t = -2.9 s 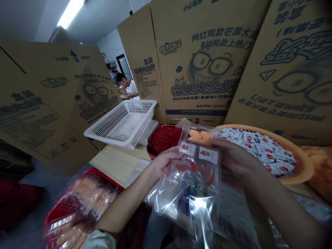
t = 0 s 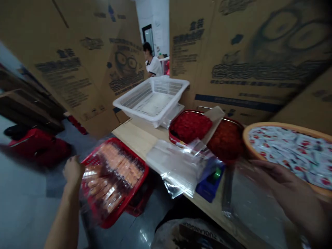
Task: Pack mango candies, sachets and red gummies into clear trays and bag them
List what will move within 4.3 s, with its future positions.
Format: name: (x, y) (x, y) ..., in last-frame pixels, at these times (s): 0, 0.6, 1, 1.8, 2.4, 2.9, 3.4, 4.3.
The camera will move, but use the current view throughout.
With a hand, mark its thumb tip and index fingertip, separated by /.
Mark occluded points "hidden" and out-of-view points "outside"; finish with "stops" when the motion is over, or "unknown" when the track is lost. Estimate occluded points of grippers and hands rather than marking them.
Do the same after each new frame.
left hand: (86, 159)/(85, 154) (297, 248)/outside outside outside outside outside outside outside
right hand: (252, 166)/(251, 163) outside outside unknown

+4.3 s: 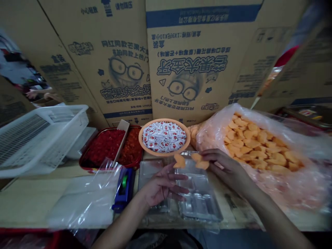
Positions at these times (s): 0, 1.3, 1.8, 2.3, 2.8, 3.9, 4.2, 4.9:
clear compartment tray: (195, 187) (138, 166) (135, 169) (136, 166) (133, 163) (87, 167) (82, 169) (83, 167)
orange mango candy: (179, 161) (134, 152) (134, 151) (134, 150) (129, 149) (82, 158) (77, 160) (80, 159)
orange mango candy: (200, 161) (141, 150) (141, 149) (140, 148) (136, 147) (91, 153) (85, 155) (87, 155)
white sachet with red logo: hidden hidden (135, 163) (134, 162) (131, 161) (86, 169) (81, 171) (84, 169)
left hand: (174, 187)/(177, 164) (132, 173)/(134, 155) (133, 173)/(135, 151) (131, 173)/(135, 153) (130, 173)/(130, 151) (83, 181)/(83, 160) (80, 181)/(78, 162) (82, 179)/(81, 160)
right hand: (208, 160)/(203, 159) (162, 137)/(164, 139) (132, 157)/(133, 160) (176, 147)/(172, 142) unknown

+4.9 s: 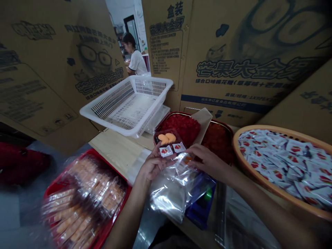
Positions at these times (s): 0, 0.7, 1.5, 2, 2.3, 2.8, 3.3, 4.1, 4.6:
clear compartment tray: (174, 154) (171, 152) (175, 153) (176, 153) (175, 153) (166, 152) (169, 154) (177, 157) (190, 167)
orange mango candy: (163, 139) (159, 138) (164, 139) (165, 138) (163, 138) (154, 139) (156, 140) (167, 141) (178, 148)
orange mango candy: (171, 138) (167, 136) (171, 137) (173, 137) (170, 137) (161, 136) (164, 137) (175, 140) (187, 147)
white sachet with red logo: (165, 151) (162, 149) (167, 149) (169, 149) (167, 149) (157, 149) (159, 151) (170, 154) (179, 162)
white sachet with red logo: (178, 147) (175, 145) (180, 145) (181, 145) (179, 145) (169, 145) (172, 146) (183, 151) (197, 160)
orange-red gummy: (188, 160) (186, 158) hidden hidden (190, 160) (180, 157) (183, 160) (198, 172) (210, 181)
orange-red gummy: hidden hidden (179, 163) (177, 169) (174, 167) (165, 166) (168, 169) (178, 175) (188, 187)
red gummy: hidden hidden hidden hidden hidden hidden hidden (184, 171) (196, 181)
left hand: (166, 163)/(162, 140) (163, 161)/(159, 139) (168, 160)/(164, 139) (169, 161)/(164, 139) (167, 161)/(164, 139) (158, 160)/(153, 139) (160, 163)/(154, 140) (170, 167)/(166, 142) (179, 177)/(176, 148)
right hand: (190, 158)/(187, 154) (217, 157)/(210, 156) (181, 163)/(179, 162) (174, 159)/(173, 160) (191, 146)/(190, 145) (187, 136)/(184, 137) (188, 136)/(184, 139) (186, 167)/(183, 171) (231, 167)/(223, 165)

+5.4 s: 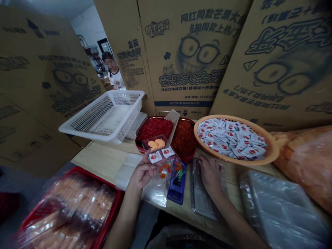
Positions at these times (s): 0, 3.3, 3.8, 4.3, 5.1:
clear plastic bag: hidden (147, 177) (149, 176) (166, 154) (156, 163)
left hand: (155, 168)/(152, 147) (149, 189)/(145, 179) (136, 176)/(135, 171) (170, 169)/(159, 146) (149, 156)/(146, 158)

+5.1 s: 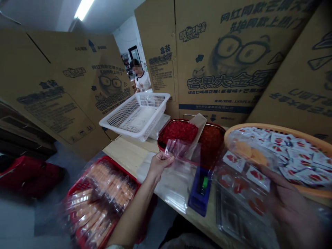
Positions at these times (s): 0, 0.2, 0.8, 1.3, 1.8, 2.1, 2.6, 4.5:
clear compartment tray: hidden hidden (213, 124) (212, 127) (213, 130) (210, 131) (210, 138) (200, 149)
orange mango candy: hidden hidden (222, 107) (220, 110) (219, 110) (216, 112) (214, 118) (192, 129)
orange mango candy: hidden hidden (236, 112) (233, 115) (232, 115) (228, 117) (227, 123) (203, 129)
white sachet with red logo: hidden hidden (205, 115) (203, 119) (204, 122) (201, 123) (201, 130) (189, 144)
white sachet with red logo: hidden hidden (223, 127) (221, 130) (222, 132) (219, 133) (219, 139) (209, 145)
orange-red gummy: hidden hidden (209, 143) (210, 146) (213, 150) (210, 151) (212, 156) hidden
orange-red gummy: hidden hidden (188, 129) (188, 134) (191, 139) (189, 140) (190, 146) hidden
red gummy: hidden hidden (199, 133) (199, 137) (203, 141) (200, 142) (201, 148) hidden
clear plastic tray lid: hidden hidden (213, 124) (212, 127) (213, 130) (210, 131) (210, 138) (200, 149)
clear plastic bag: (181, 166) (181, 164) (194, 159) (191, 160) (191, 157) (190, 158) (192, 163) (200, 171)
left hand: (175, 157)/(170, 159) (177, 159)/(170, 158) (187, 164)/(178, 161) (184, 159)/(178, 160) (180, 156)/(175, 159) (184, 159)/(178, 159) (183, 155)/(179, 160) (186, 151)/(190, 148)

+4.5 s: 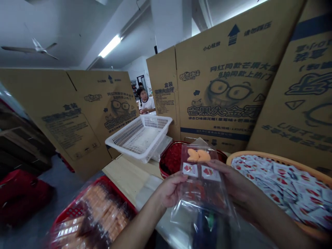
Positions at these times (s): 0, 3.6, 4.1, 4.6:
left hand: (188, 178)/(192, 174) (59, 215)/(60, 210) (68, 232)/(73, 210) unknown

